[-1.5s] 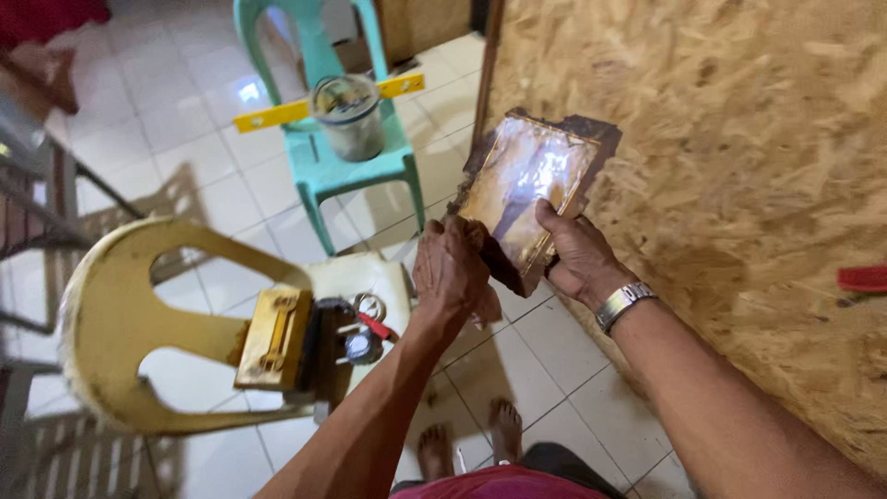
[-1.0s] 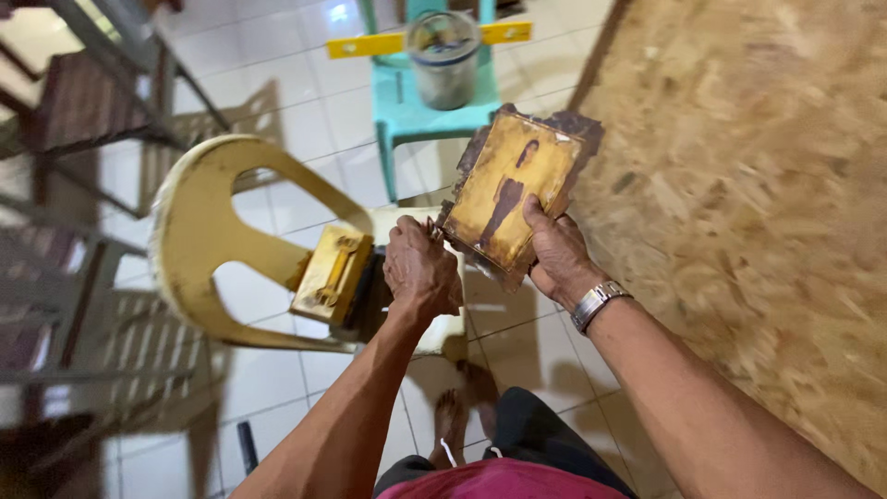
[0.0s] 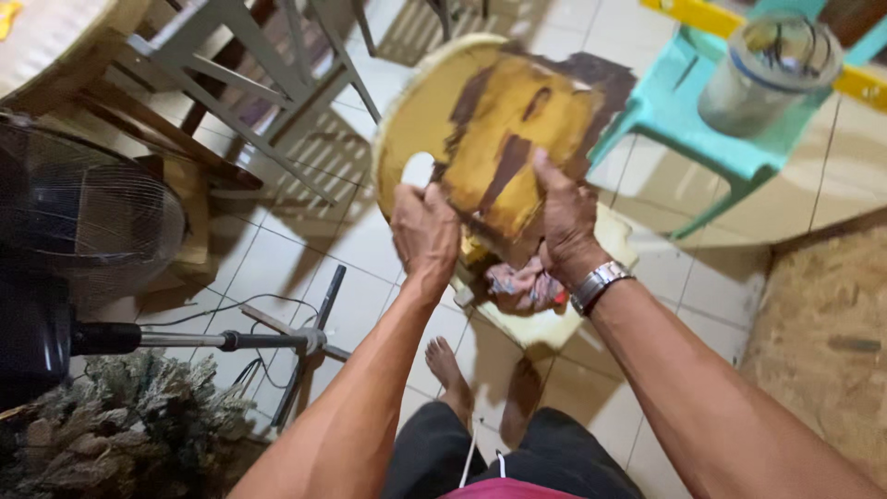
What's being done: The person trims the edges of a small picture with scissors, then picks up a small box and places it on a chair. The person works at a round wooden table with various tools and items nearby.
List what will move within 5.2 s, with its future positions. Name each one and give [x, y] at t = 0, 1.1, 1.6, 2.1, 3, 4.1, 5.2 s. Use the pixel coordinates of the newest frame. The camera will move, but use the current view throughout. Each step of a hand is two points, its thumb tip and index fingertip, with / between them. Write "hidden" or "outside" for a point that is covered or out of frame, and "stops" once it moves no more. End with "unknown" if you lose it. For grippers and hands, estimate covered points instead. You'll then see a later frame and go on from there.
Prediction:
picture of a woman with jagged brown border: [524, 150] [348, 169] [325, 162] [220, 138] [31, 104] outside [2, 96]
left hand: [431, 185]/[426, 200] [283, 217]/[291, 221] [255, 217]/[263, 215] [172, 210]/[160, 211] [16, 170]/[11, 178] outside [3, 140]/[2, 142]
right hand: [541, 152]/[530, 148] [364, 148]/[369, 164] [340, 146]/[325, 154] [249, 108]/[255, 129] [34, 34]/[30, 73] outside [53, 99]/[51, 107]

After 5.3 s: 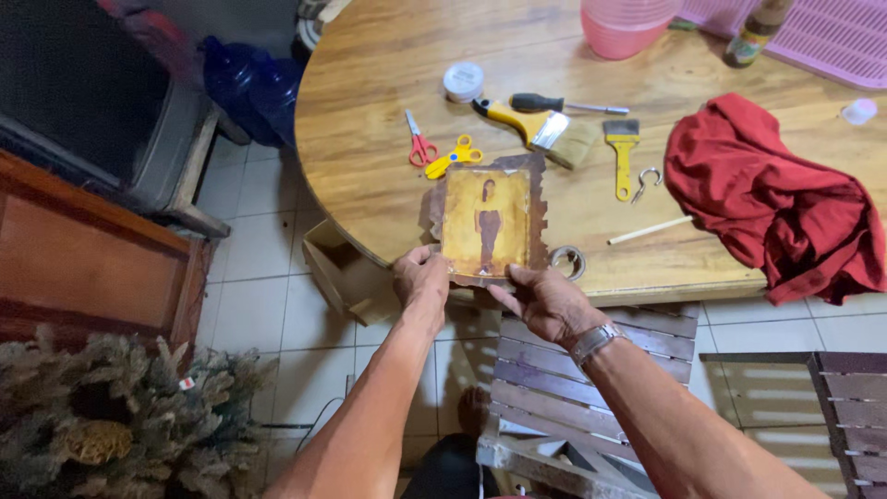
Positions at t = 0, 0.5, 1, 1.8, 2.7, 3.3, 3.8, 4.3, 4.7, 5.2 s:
picture of a woman with jagged brown border: [488, 222] [506, 207] [521, 191] [517, 184] [516, 186] [511, 182] [503, 181] stops
red-handled scissors: [419, 143] [419, 143] [419, 143] [412, 143] [429, 227] [436, 256] [445, 255] stops
left hand: [441, 258]/[441, 249] [415, 197]/[419, 200] [432, 161]/[422, 168] [418, 173]/[408, 172] [443, 249]/[439, 246] [450, 287]/[438, 287] [451, 290]/[431, 293] [451, 290]/[432, 294] [449, 291]/[432, 294] [449, 298]/[438, 296]
right hand: [513, 265]/[504, 260] [529, 254]/[518, 252] [537, 239]/[529, 233] [533, 229]/[519, 229] [523, 233]/[511, 232] stops

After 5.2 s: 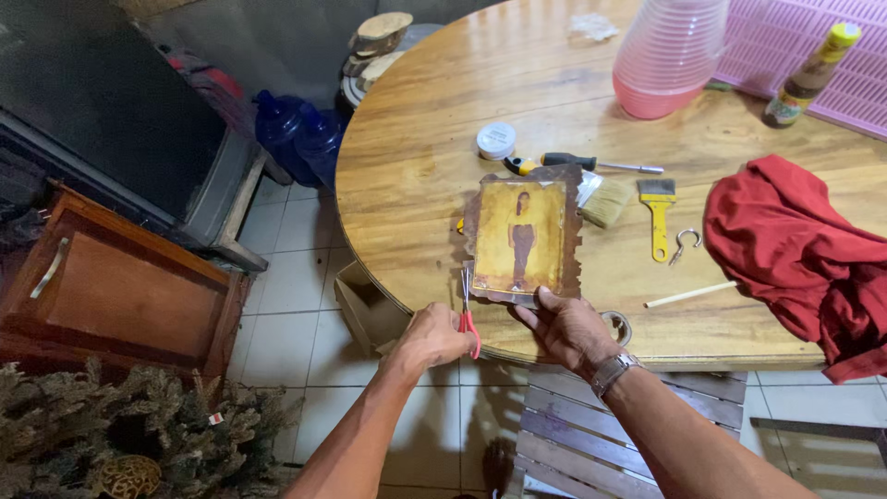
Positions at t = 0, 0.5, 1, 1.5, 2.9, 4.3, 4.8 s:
left hand: [469, 350]/[458, 348] [466, 343]/[456, 345] [467, 339]/[462, 343] [475, 341]/[475, 344] [463, 319]/[483, 336] [465, 347]/[456, 351] [466, 347]/[453, 351]

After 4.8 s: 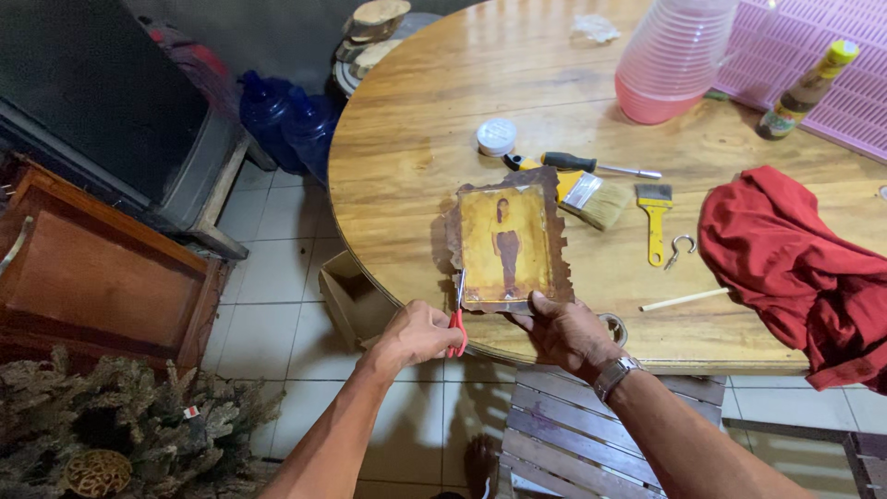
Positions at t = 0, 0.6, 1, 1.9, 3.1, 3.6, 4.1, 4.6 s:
left hand: [459, 345]/[446, 349] [461, 342]/[459, 349] [464, 342]/[461, 347] [463, 345]/[461, 347] [469, 330]/[443, 327] [474, 332]/[461, 331] [485, 326]/[474, 324] [486, 335]/[476, 337]
right hand: [537, 291]/[527, 284] [538, 294]/[527, 289] [537, 294]/[528, 288] [535, 296]/[531, 292] [541, 291]/[533, 291] [547, 291]/[536, 294] [551, 277]/[533, 284] [553, 278]/[528, 277]

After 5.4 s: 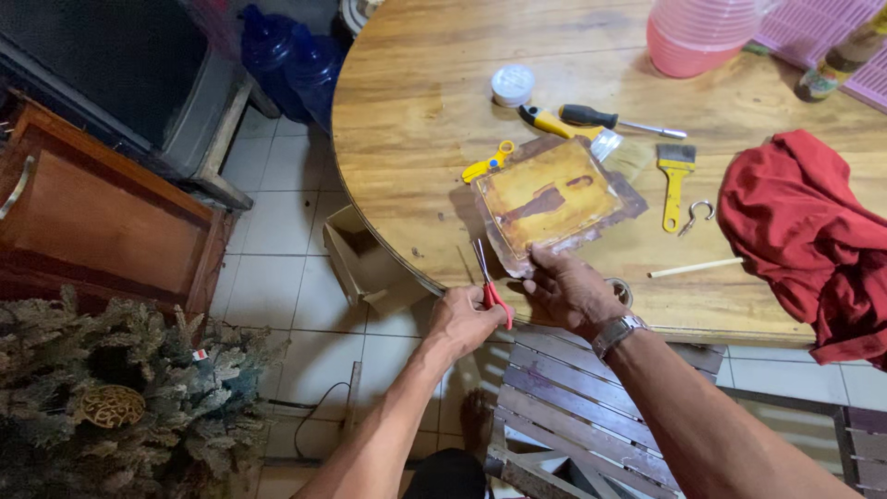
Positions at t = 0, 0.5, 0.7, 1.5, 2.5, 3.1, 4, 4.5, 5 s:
picture of a woman with jagged brown border: [552, 202] [556, 200] [558, 201] [541, 178] [514, 202] [523, 200] [514, 217] [520, 227] [534, 234]
red-handled scissors: [489, 286] [477, 263] [476, 253] [502, 273] [486, 272] stops
left hand: [506, 313]/[495, 314] [485, 284]/[473, 291] [483, 269]/[469, 273] [488, 263]/[484, 259] [463, 196]/[468, 204] [475, 211]/[482, 205] [463, 205]/[474, 205] [457, 225]/[463, 223] [482, 262]/[485, 258]
right hand: [535, 246]/[533, 251] [537, 248]/[533, 252] [537, 250]/[534, 256] [540, 241]/[535, 234] [551, 249]/[551, 256] [587, 242]/[580, 247] [584, 240]/[568, 239] [580, 250]/[555, 244] [539, 272]/[510, 267]

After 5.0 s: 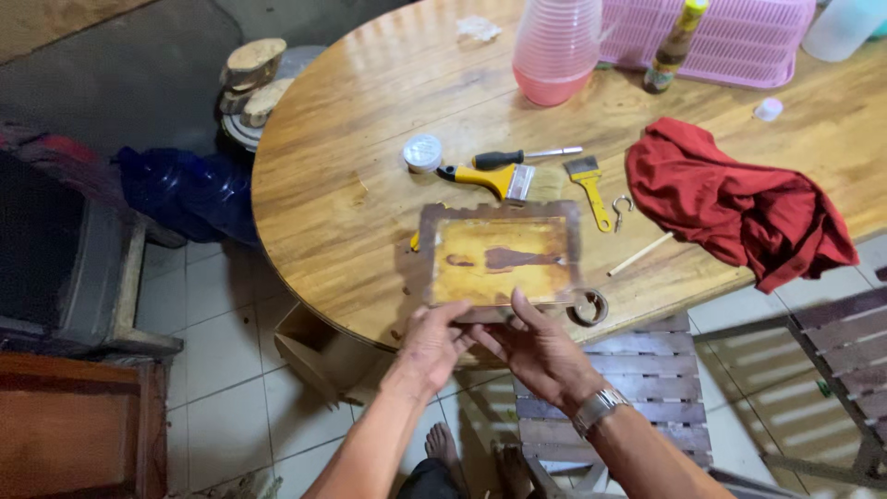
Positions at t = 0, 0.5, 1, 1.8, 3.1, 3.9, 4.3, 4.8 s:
picture of a woman with jagged brown border: [503, 259] [584, 245] [566, 248] [530, 252] [507, 239] [502, 239] stops
red-handled scissors: [476, 310] [476, 310] [466, 281] [430, 297] [425, 320] stops
left hand: [465, 302]/[465, 297] [470, 312]/[468, 314] [475, 311]/[472, 310] [435, 324]/[430, 318] [453, 346]/[431, 350] [448, 347]/[435, 352] [444, 344]/[436, 349] [436, 349]/[433, 351]
right hand: [523, 292]/[493, 297] [567, 276]/[552, 271] [543, 283]/[526, 281] [509, 288]/[491, 284] [481, 278]/[478, 283] stops

